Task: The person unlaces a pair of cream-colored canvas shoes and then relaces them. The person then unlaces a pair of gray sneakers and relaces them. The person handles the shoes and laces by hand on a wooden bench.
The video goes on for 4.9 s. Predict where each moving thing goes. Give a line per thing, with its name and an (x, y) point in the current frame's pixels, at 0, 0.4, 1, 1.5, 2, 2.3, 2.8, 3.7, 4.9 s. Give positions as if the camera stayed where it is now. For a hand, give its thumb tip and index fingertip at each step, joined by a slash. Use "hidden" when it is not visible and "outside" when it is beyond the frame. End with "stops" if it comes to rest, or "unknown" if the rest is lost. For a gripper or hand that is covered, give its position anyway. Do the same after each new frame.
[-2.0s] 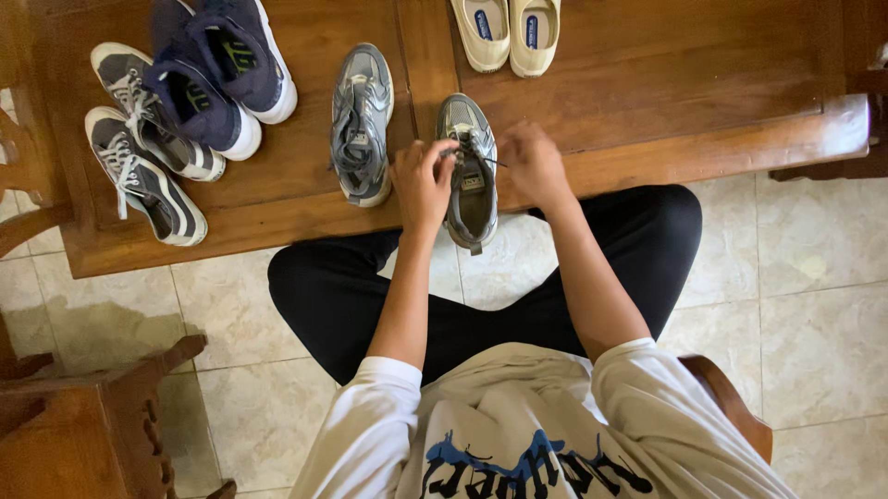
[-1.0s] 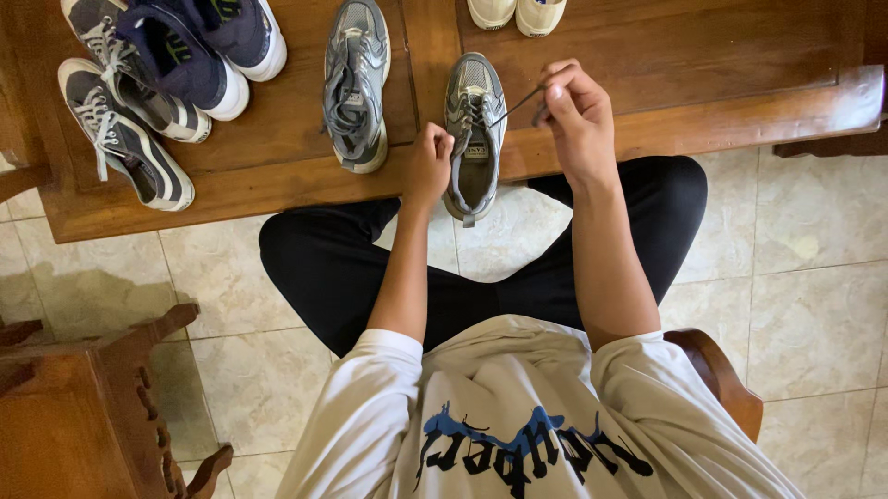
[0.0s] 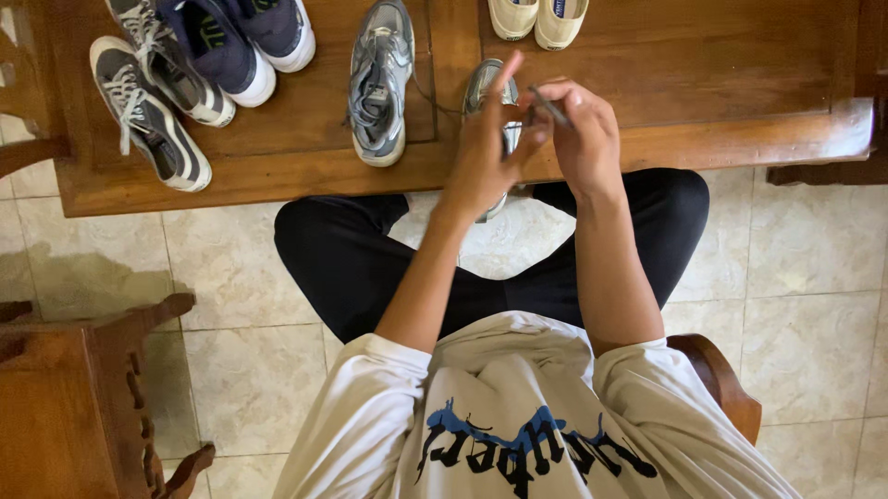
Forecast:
gray sneaker: (491, 128) (491, 128) (488, 137) (490, 139) (490, 139) (490, 139) (490, 141) stops
gray shoelace: (520, 114) (524, 132) (510, 125) (489, 124) (487, 124) (489, 125) (489, 126) (478, 129) (468, 124)
left hand: (545, 138)/(513, 71) (530, 137)/(524, 143) (487, 160)/(467, 138) (470, 143)/(467, 138) (471, 143)/(468, 140) (473, 143)/(468, 138) (476, 145)/(471, 145) (427, 111)/(438, 114) (440, 133)/(436, 140)
right hand: (573, 96)/(541, 98) (583, 79)/(581, 66) (593, 77)/(602, 60) (494, 143)/(491, 132) (486, 144)/(486, 125) (488, 142)/(489, 126) (489, 141)/(490, 124) (509, 150)/(499, 129) (494, 128)/(485, 113)

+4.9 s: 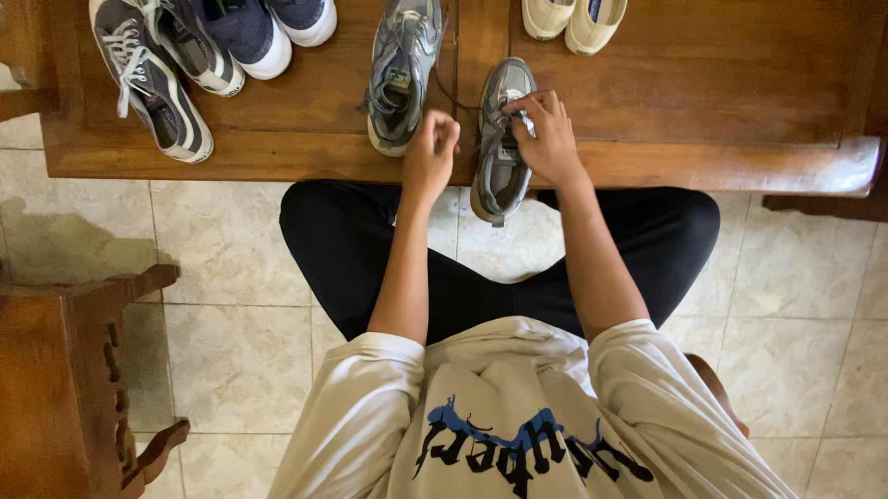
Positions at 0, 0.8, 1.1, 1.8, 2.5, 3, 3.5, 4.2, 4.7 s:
gray shoelace: (488, 115) (512, 111) (502, 123) (501, 123) (520, 119) stops
left hand: (459, 121)/(452, 128) (525, 115)/(528, 115) (467, 106)/(467, 116) (435, 112)/(445, 120) (516, 141)/(511, 141) (525, 137)/(521, 138) (525, 139)/(519, 140) (522, 142)/(514, 140) (528, 146)/(522, 139)
right hand: (513, 122)/(506, 106) (544, 76)/(534, 90) (616, 59)/(595, 83) (489, 135)/(488, 107) (544, 134)/(543, 131) (540, 139)/(536, 135) (541, 139)/(536, 135) (538, 139)/(534, 134) (543, 133)/(542, 130)

